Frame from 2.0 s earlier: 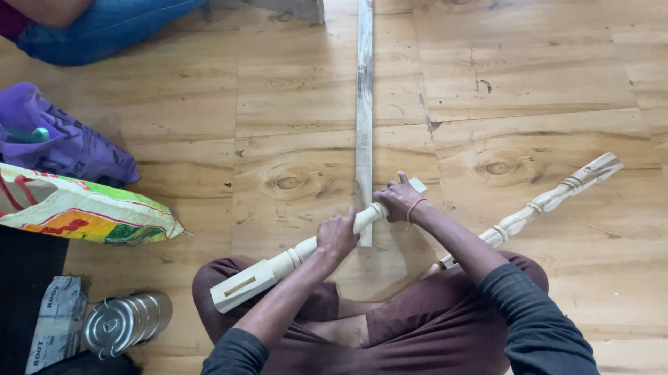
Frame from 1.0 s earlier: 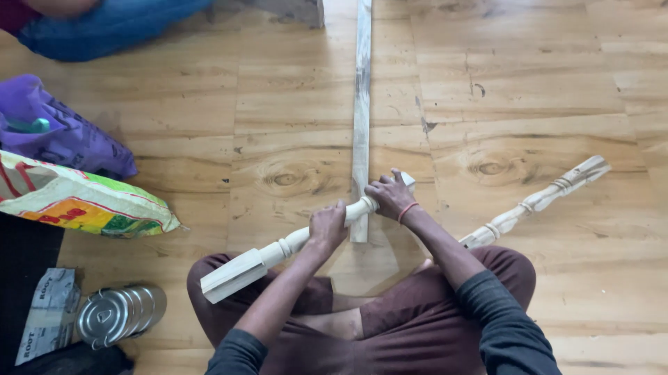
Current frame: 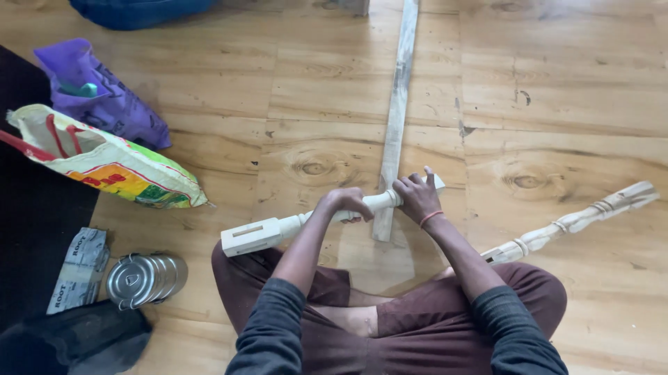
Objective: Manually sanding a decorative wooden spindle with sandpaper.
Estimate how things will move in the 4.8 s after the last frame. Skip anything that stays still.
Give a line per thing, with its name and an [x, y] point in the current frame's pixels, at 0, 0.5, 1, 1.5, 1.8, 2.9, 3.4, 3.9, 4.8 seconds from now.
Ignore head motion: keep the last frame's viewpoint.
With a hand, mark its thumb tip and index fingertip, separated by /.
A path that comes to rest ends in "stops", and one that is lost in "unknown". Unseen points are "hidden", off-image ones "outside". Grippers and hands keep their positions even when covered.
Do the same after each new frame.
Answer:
left hand: [366, 218]/[362, 214] [358, 212]/[356, 201] [367, 223]/[361, 220] [362, 213]/[362, 201] [366, 219]/[361, 208] [369, 219]/[361, 211] [369, 232]/[366, 210] [365, 231]/[364, 215] [352, 208]/[355, 199]
right hand: [394, 204]/[395, 188] [398, 213]/[394, 197] [395, 209]/[395, 193] [400, 218]/[395, 202] [397, 211]/[394, 194] [395, 213]/[394, 196] [399, 225]/[396, 209] [401, 222]/[399, 208] [396, 205]/[398, 195]

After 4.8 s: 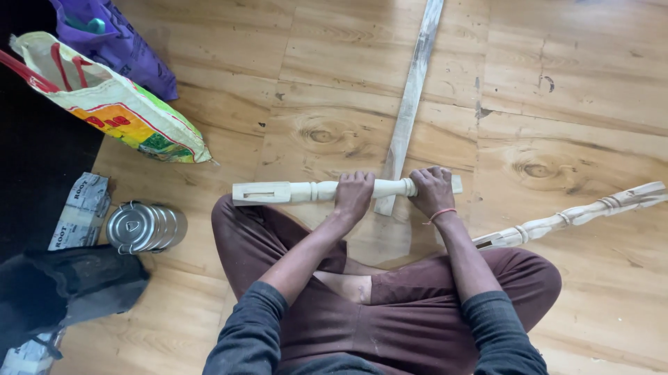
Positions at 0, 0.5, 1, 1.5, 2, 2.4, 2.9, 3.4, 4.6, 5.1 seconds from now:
turned wooden spindle: [347, 190] [345, 188] [351, 183] [349, 192] [361, 188] [357, 185] [351, 186] [349, 187] [346, 198] [341, 200]
reddish-brown sandpaper piece: hidden hidden hidden hidden [482, 182] [465, 178] [449, 180] [447, 181] [459, 169] [457, 172]
left hand: [364, 187]/[368, 179] [369, 203]/[364, 198] [309, 195]/[298, 158] [255, 170]/[253, 179] [256, 164]/[252, 174] [254, 166]/[251, 175] [257, 167]/[254, 172] [251, 169]/[251, 174] [222, 189]/[238, 179] [222, 189]/[237, 181]
right hand: [409, 189]/[413, 178] [409, 188]/[414, 180] [412, 190]/[415, 179] [411, 189]/[415, 180] [451, 171]/[481, 155] [443, 171]/[478, 154] [433, 183]/[453, 159] [429, 186]/[451, 161] [436, 169]/[459, 155] [435, 170]/[458, 156]

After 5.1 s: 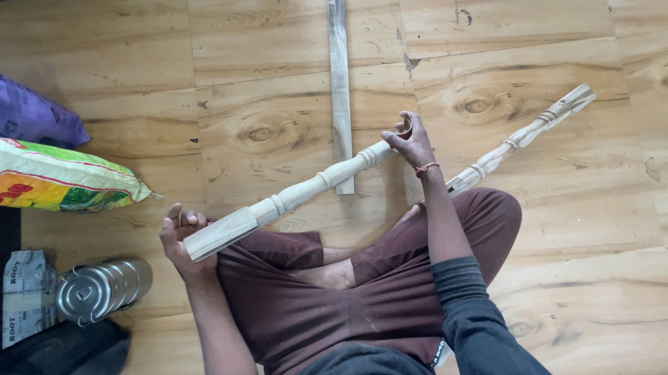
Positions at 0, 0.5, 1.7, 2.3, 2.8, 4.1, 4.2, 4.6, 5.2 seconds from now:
turned wooden spindle: [299, 194] [301, 191] [288, 206] stops
reddish-brown sandpaper piece: [405, 130] [405, 131] [405, 138] [390, 160] [389, 161] [389, 150] [387, 157] [395, 142] [378, 153]
left hand: [164, 223]/[178, 209] [167, 224]/[178, 216] [352, 192]/[326, 165] [344, 186]/[332, 172] [345, 185]/[333, 171] [344, 187]/[331, 171] [345, 187]/[332, 171] [347, 188]/[332, 174] [343, 186]/[329, 176]
right hand: [384, 134]/[402, 114] [383, 134]/[404, 112] [388, 143]/[404, 116] [374, 172]/[396, 137] [377, 169]/[396, 137] [402, 161]/[397, 143] [393, 167]/[388, 149] [391, 169]/[395, 144] [377, 186]/[378, 149]

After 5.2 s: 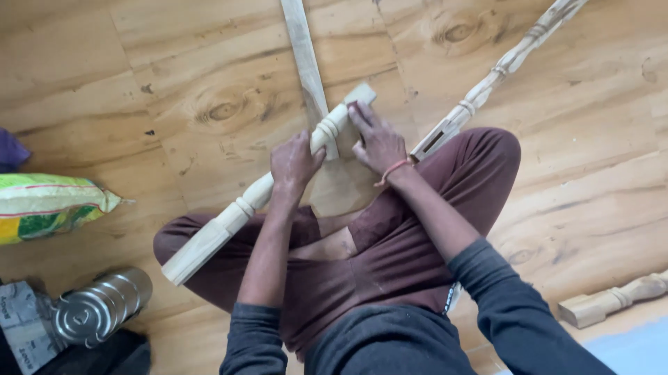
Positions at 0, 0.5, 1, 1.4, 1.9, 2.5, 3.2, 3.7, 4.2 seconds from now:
reddish-brown sandpaper piece: [354, 108] [362, 88] [361, 118] [372, 105] [356, 99] [362, 106] stops
right hand: [360, 144]/[353, 104] [368, 135]/[357, 88] [374, 143]/[353, 102] [381, 128]/[367, 85] [370, 134]/[346, 96] [371, 130]/[352, 91] [363, 132]/[352, 90] stops

